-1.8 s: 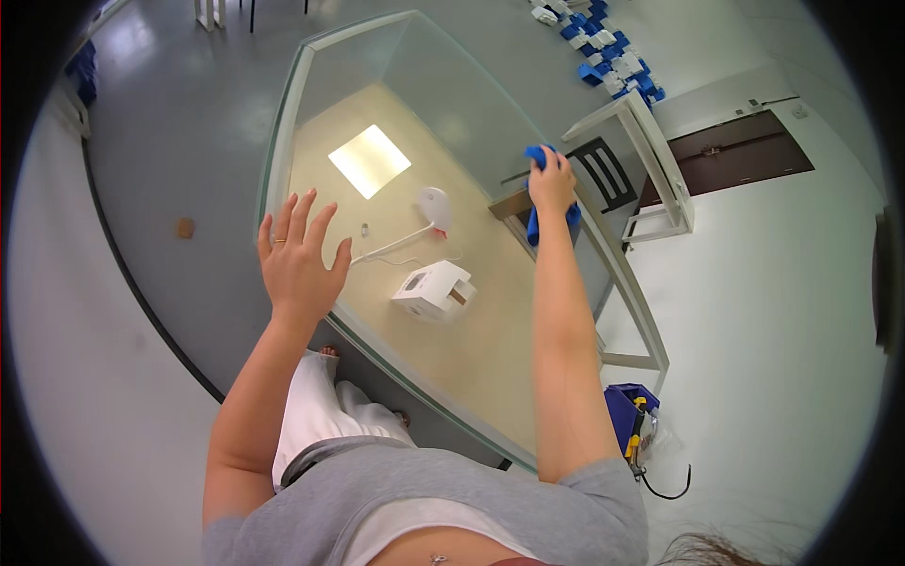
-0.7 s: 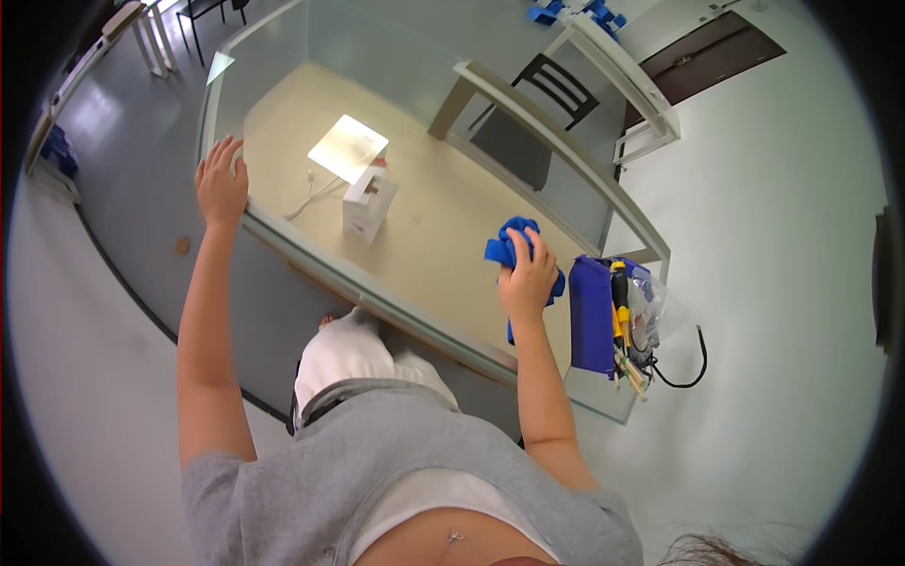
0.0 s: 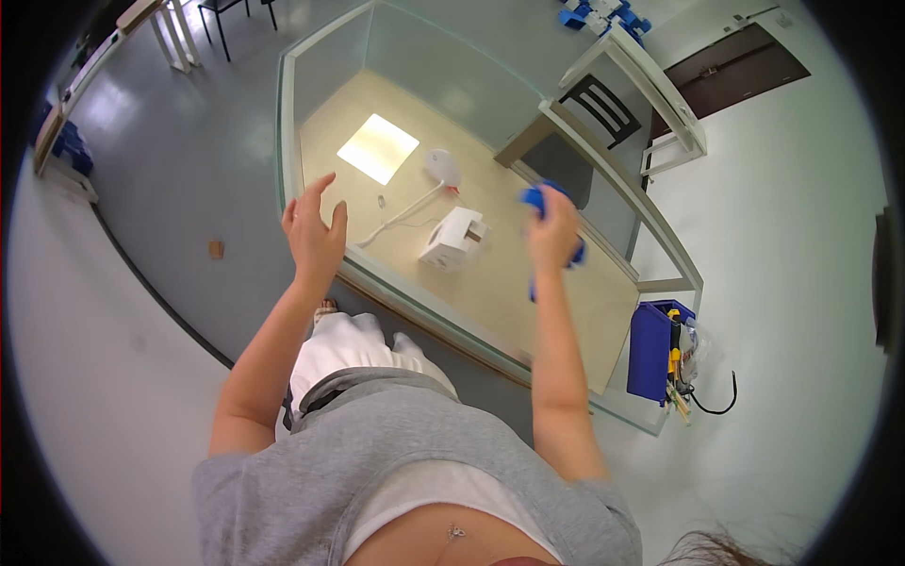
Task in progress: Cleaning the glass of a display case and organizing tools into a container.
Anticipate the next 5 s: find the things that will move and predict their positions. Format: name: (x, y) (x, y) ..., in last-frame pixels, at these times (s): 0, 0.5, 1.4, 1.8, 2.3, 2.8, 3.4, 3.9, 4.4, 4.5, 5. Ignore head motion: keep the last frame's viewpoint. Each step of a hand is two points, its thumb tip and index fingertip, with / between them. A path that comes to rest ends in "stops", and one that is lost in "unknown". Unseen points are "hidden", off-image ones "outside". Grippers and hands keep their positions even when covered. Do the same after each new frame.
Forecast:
blue cleaning cloth: (552, 224) (469, 244) (415, 174) (568, 215) (366, 176) (555, 280) (490, 293) (389, 228) (498, 318) (551, 364) (366, 241)
left hand: (336, 206)/(330, 178) (325, 147)/(314, 114) (321, 147)/(323, 121) (322, 149)/(324, 120) (316, 142)/(320, 119) (318, 141)/(322, 119) (316, 140)/(320, 119) (316, 138)/(320, 115) (315, 140)/(319, 116) (316, 139)/(320, 116) (306, 130)/(310, 108)
right hand: (535, 211)/(544, 188) (462, 261)/(449, 230) (407, 189)/(391, 159) (568, 187)/(585, 174) (358, 193)/(340, 166) (561, 254)/(584, 244) (489, 301)/(475, 271) (375, 249)/(362, 210) (501, 332)/(494, 300) (563, 357)/(577, 331) (333, 256)/(333, 227)

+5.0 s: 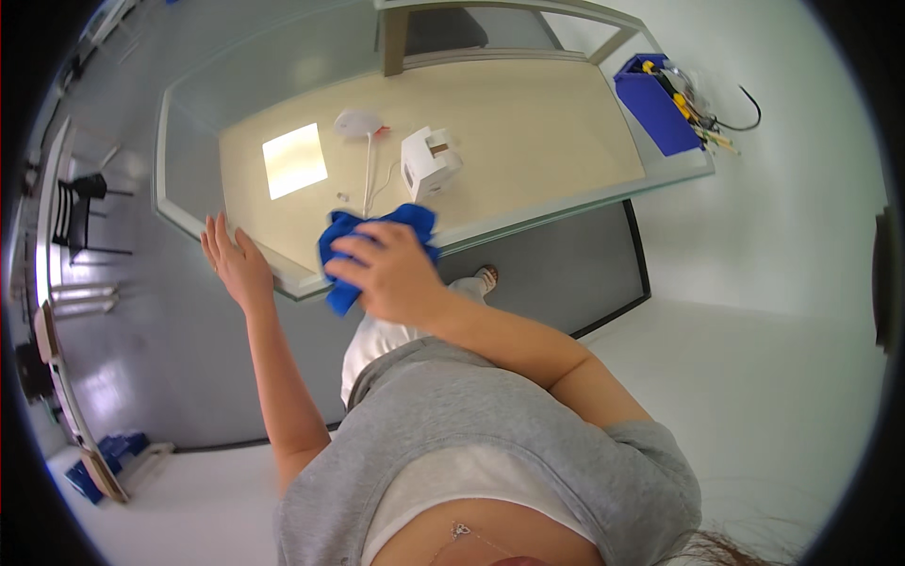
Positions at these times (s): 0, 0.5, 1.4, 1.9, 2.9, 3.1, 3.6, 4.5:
blue cleaning cloth: (371, 248) (612, 187) (612, 160) (574, 161) (551, 84) (541, 57) (529, 45) (525, 38)
left hand: (235, 231)/(219, 214) (237, 232)/(217, 217) (391, 183)/(355, 159) (386, 186)/(354, 166) (376, 195)/(355, 173) (379, 197)/(360, 174) (387, 198)/(367, 175) (389, 201)/(369, 176)
right hand: (361, 285)/(338, 268) (615, 168)/(622, 147) (602, 153)/(612, 124) (560, 157)/(552, 137) (537, 71)/(538, 52) (535, 36)/(541, 22) (527, 28)/(529, 25) (514, 22)/(523, 15)

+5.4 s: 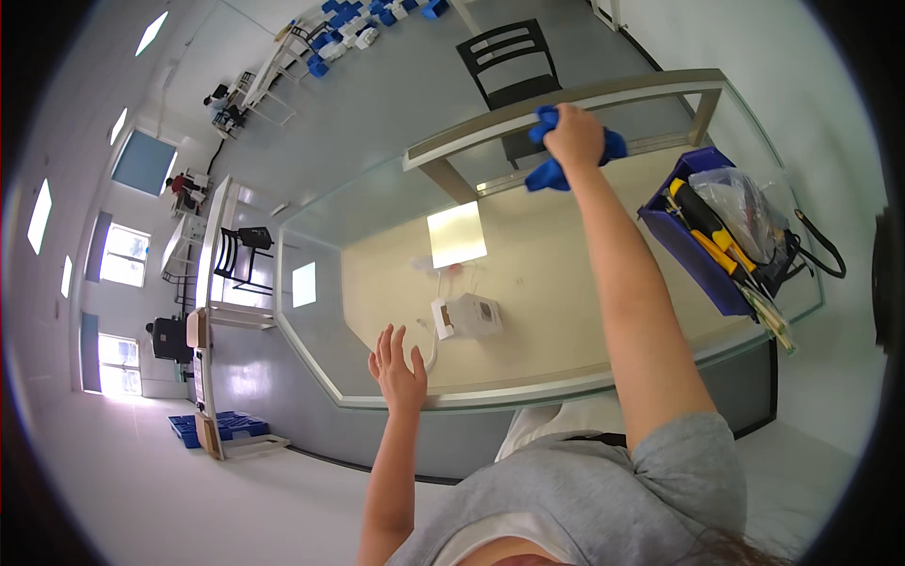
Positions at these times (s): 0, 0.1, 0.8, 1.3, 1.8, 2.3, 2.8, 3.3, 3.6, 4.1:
blue cleaning cloth: (568, 146) (535, 174) (572, 219) (440, 283) (568, 238) (485, 362) (625, 310) (607, 350) (768, 310) (757, 277)
left hand: (414, 350)/(401, 328) (414, 349)/(400, 327) (407, 346)/(397, 325) (396, 348)/(385, 325) (394, 341)/(387, 323) (394, 338)/(385, 320) (405, 327)/(390, 309) (400, 329)/(384, 312) (490, 323)/(460, 303) (568, 309)/(538, 286)
right hand: (550, 127)/(553, 118) (515, 163)/(514, 149) (560, 202)/(552, 182) (420, 282)/(411, 271) (554, 232)/(536, 212) (465, 371)/(446, 359) (614, 301)/(615, 274) (592, 349)/(588, 330) (767, 304)/(775, 278) (742, 288)/(748, 256)

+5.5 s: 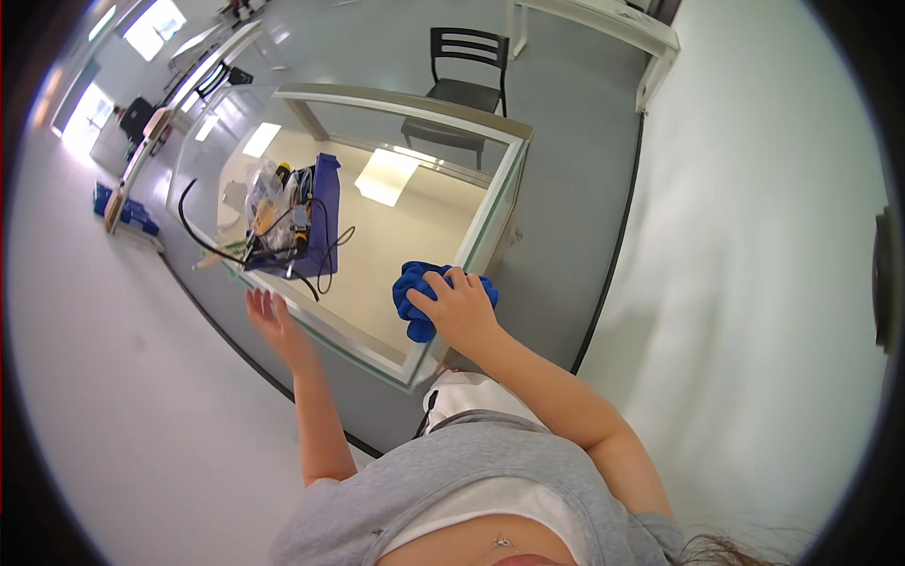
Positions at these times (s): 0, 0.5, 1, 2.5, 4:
blue cleaning cloth: (436, 296) (506, 321) (503, 226) (459, 200) (384, 255)
purple plastic bin: (301, 216) (300, 219) (299, 221) (335, 174) (344, 196)
bunch of hand tools, cables and plastic bag: (276, 215) (272, 217) (272, 218) (307, 166) (318, 175)
left hand: (274, 293)/(248, 289) (316, 245)/(242, 271) (321, 248)/(252, 284) (488, 189)/(460, 183) (402, 247)/(382, 246)
right hand: (434, 308)/(413, 294) (514, 325)/(493, 309) (518, 236)/(491, 211) (370, 154)/(367, 171) (362, 147)/(363, 146)

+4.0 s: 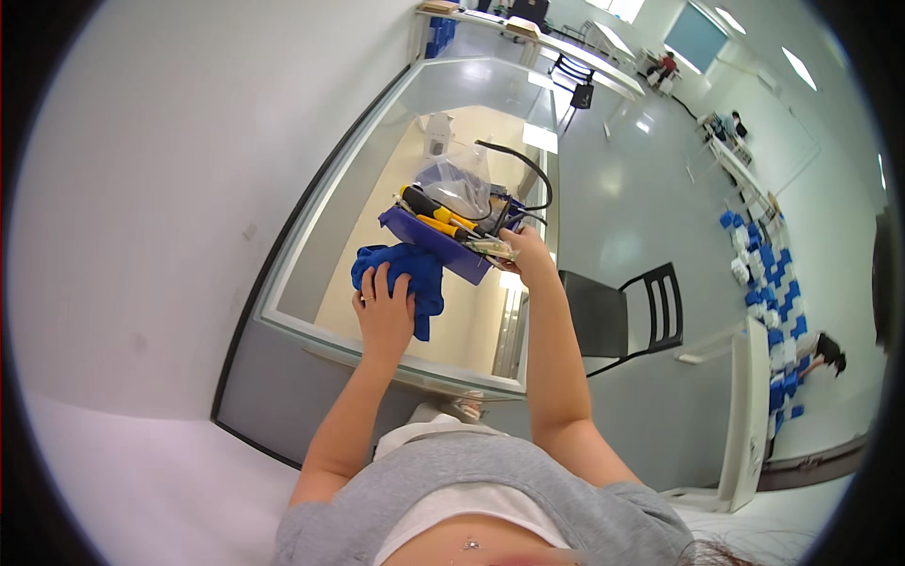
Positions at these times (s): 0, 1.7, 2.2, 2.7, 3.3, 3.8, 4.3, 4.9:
purple plastic bin: (448, 231) (581, 227) (630, 292) (525, 284) (469, 234) (440, 238) (433, 251) (453, 228)
bunch of hand tools, cables and plastic bag: (460, 201) (616, 216) (650, 279) (534, 280) (465, 234) (437, 275) (443, 264) (443, 264)
right hand: (500, 235)/(505, 236) (631, 252)/(621, 249) (659, 305)/(652, 307) (560, 294)/(555, 295) (521, 280)/(519, 266) (466, 266)/(454, 250) (463, 277)/(451, 233) (476, 264)/(489, 213)

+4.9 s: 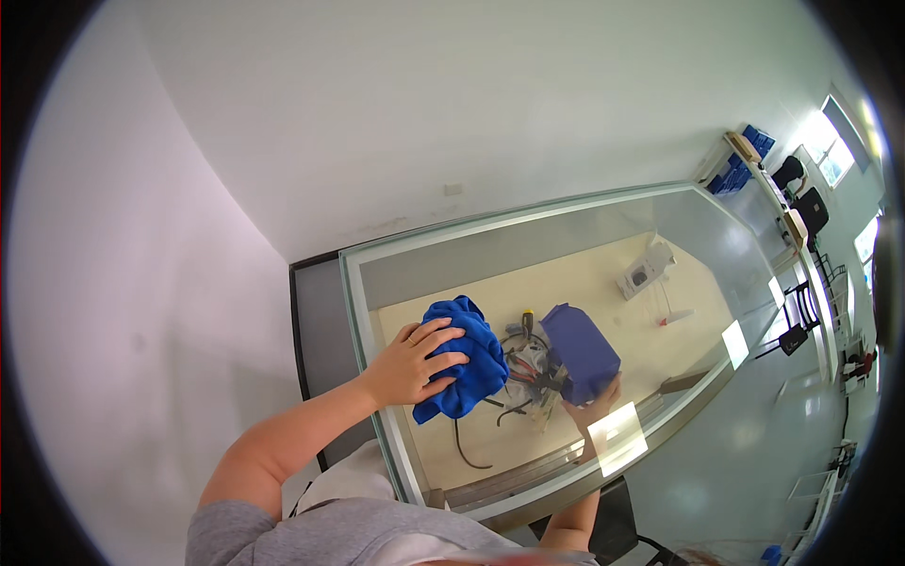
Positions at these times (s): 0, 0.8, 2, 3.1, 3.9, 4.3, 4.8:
blue cleaning cloth: (461, 357) (455, 357) (465, 352) (495, 378) (568, 318) (426, 331) (611, 403)
purple plastic bin: (580, 354) (619, 339) (705, 514) (671, 363) stops
left hand: (451, 380)/(466, 362) (443, 380)/(458, 361) (455, 370)/(467, 352) (504, 397)/(509, 364) (414, 252)/(414, 254) (406, 256)/(412, 247) (405, 253)/(411, 244)
right hand: (563, 401)/(620, 372) (596, 375)/(644, 366) (668, 542)/(670, 528) (636, 448)/(655, 428) (548, 305)/(583, 294) (407, 347)/(415, 313) (598, 379)/(622, 384)

